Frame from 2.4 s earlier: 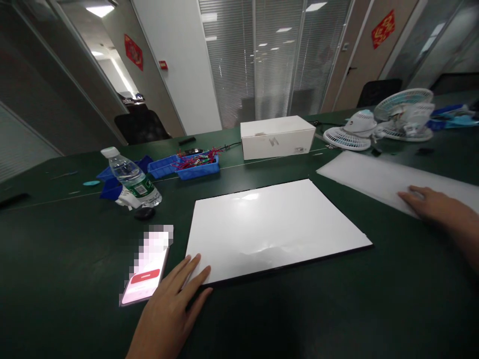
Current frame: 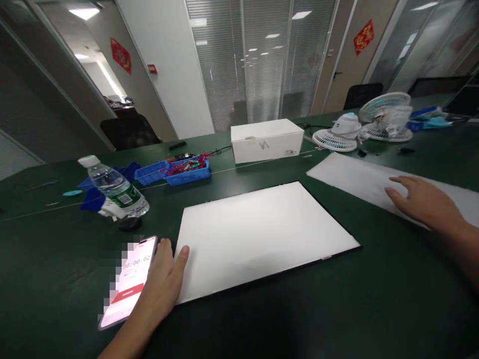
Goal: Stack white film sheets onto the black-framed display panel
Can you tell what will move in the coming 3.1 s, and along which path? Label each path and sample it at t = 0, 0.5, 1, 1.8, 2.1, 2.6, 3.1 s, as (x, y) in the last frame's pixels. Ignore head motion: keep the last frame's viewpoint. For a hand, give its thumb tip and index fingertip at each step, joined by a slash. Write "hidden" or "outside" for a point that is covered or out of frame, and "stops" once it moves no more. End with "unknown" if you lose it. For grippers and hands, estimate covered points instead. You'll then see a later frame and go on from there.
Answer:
translucent white film sheet: (385, 186) (385, 186) (395, 186) (259, 234) (251, 236) stops
right hand: (384, 187)/(390, 180) (380, 194)/(391, 187) (384, 196)/(391, 191) (275, 230)/(266, 219) (262, 250)/(254, 235) (345, 186)/(357, 176) (368, 189)/(381, 187)

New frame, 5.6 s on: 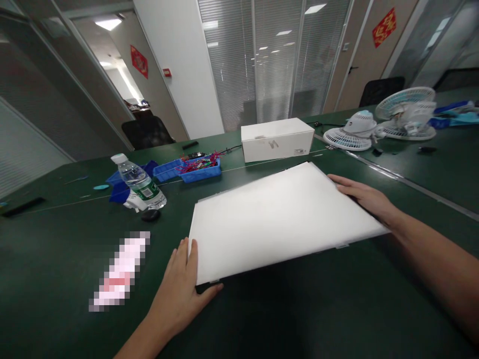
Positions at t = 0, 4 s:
black-framed display panel: (269, 223) (258, 232)
left hand: (215, 282)/(195, 240) (201, 282)/(178, 256)

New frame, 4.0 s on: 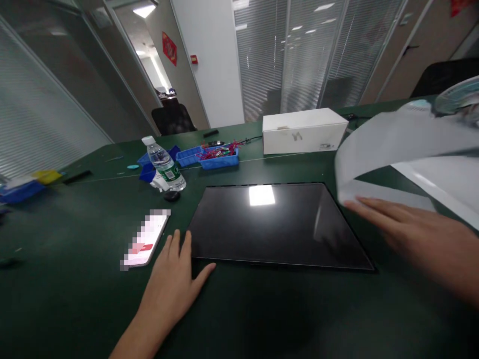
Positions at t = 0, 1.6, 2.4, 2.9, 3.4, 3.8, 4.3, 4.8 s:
translucent white film sheet: hidden hidden (421, 189) (421, 189) (421, 189) (421, 189) (419, 167) (418, 153)
translucent white film sheet: hidden hidden (393, 161) (270, 218) (270, 224) stops
left hand: (212, 262)/(193, 234) (202, 269)/(195, 251) (205, 271)/(206, 251) (203, 271)/(204, 258) (200, 267)/(179, 241) (199, 270)/(197, 252) (203, 271)/(202, 253) (201, 269)/(195, 246)

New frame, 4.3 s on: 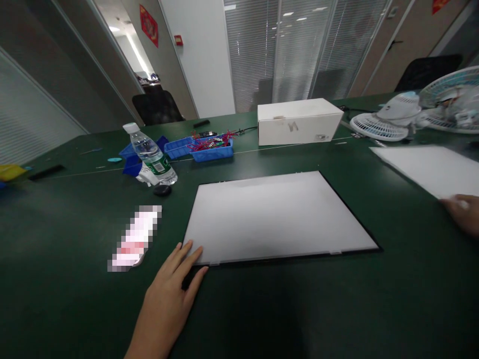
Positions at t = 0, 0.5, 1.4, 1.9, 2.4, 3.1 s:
glossy white sheet: hidden (453, 182) (453, 182) hidden hidden (272, 212)
translucent white film sheet: (425, 154) (418, 140) (270, 215) (268, 216) (268, 216) hidden
left hand: (202, 268)/(199, 249) (200, 266)/(191, 242) (200, 263)/(184, 238) (204, 268)/(204, 250) (203, 268)/(202, 246) (199, 264)/(186, 240)

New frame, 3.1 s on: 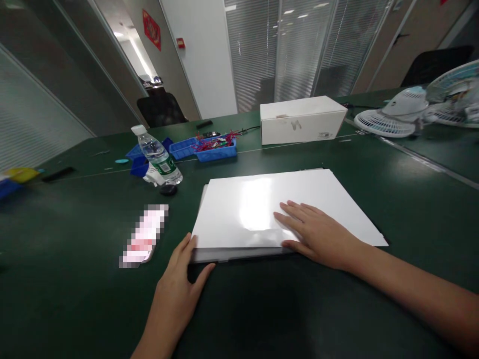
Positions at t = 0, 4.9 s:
left hand: (207, 261)/(193, 237) (207, 249)/(186, 222)

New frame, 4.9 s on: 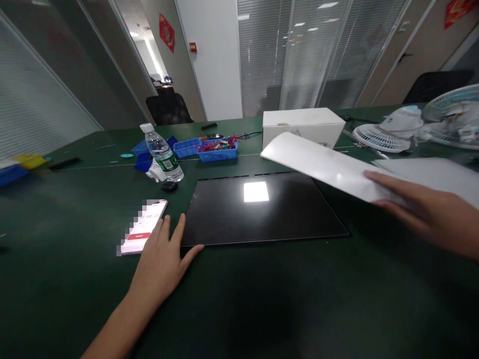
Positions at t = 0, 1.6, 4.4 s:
translucent white film sheet: (438, 176) (448, 183) (261, 206)
left hand: (201, 243)/(184, 217) (194, 240)/(185, 221) (197, 245)/(190, 226)

